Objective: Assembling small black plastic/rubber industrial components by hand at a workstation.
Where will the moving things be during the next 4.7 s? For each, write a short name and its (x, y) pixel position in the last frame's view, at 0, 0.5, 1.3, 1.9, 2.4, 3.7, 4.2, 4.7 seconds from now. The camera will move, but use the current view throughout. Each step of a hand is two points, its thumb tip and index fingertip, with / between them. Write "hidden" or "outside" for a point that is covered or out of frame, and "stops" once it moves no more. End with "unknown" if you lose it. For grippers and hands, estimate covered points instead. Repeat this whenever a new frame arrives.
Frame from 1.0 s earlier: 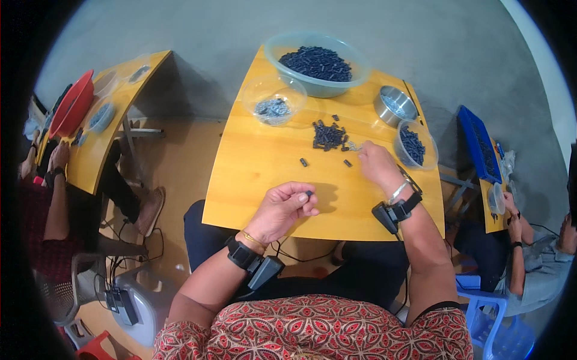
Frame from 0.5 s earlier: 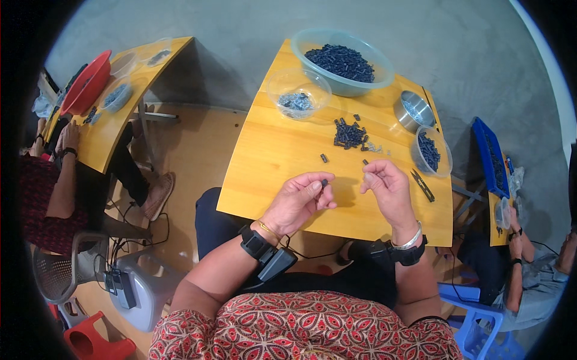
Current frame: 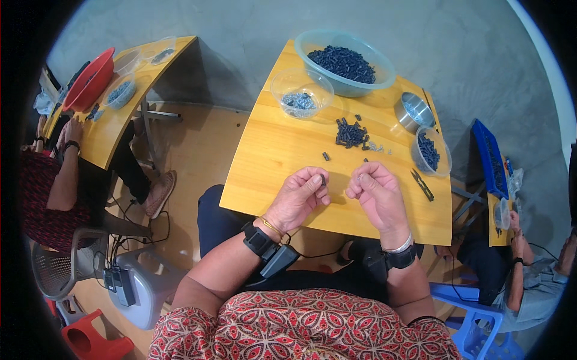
small black plastic housing: (323, 181) (329, 181) (332, 190) (335, 192) (328, 183) (331, 183) (332, 189) (333, 187)
tiny silver metal insert: (357, 179) (344, 184) (336, 191) (337, 192) (329, 183) hidden hidden hidden
small black plastic sleeve: hidden hidden hidden hidden (342, 144) (339, 182) (338, 190) (337, 189)
left hand: (316, 177)/(325, 177) (319, 183)/(327, 179) (324, 190)/(330, 188) (326, 192)/(332, 191) (319, 184)/(325, 180) (323, 184)/(330, 180) stops
right hand: (363, 179)/(361, 174) (348, 186)/(349, 181) (341, 189)/(340, 189) (338, 194)/(340, 190) (347, 150)/(347, 145) (346, 183)/(341, 181) (341, 193)/(341, 190) (339, 190)/(336, 188)

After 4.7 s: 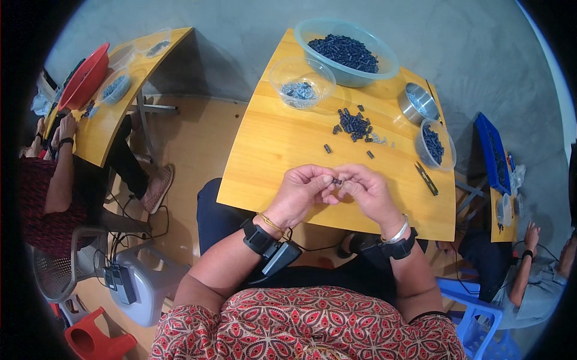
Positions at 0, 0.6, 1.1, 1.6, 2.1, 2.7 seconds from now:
small black plastic housing: (335, 181) (338, 181) (344, 192) (340, 192) (343, 193) hidden
small black plastic sleeve: (340, 183) (344, 185) (345, 190) (347, 194) (347, 194) hidden
left hand: (327, 179)/(333, 177) (336, 186)/(339, 181) (340, 195)/(340, 192) (337, 197)/(338, 194) (341, 197)/(341, 194) (339, 199)/(336, 201)
right hand: (342, 184)/(339, 182) (342, 191)/(346, 188) (352, 195)/(351, 193) (360, 200)/(356, 195) (355, 207)/(352, 202) (347, 170)/(342, 169)

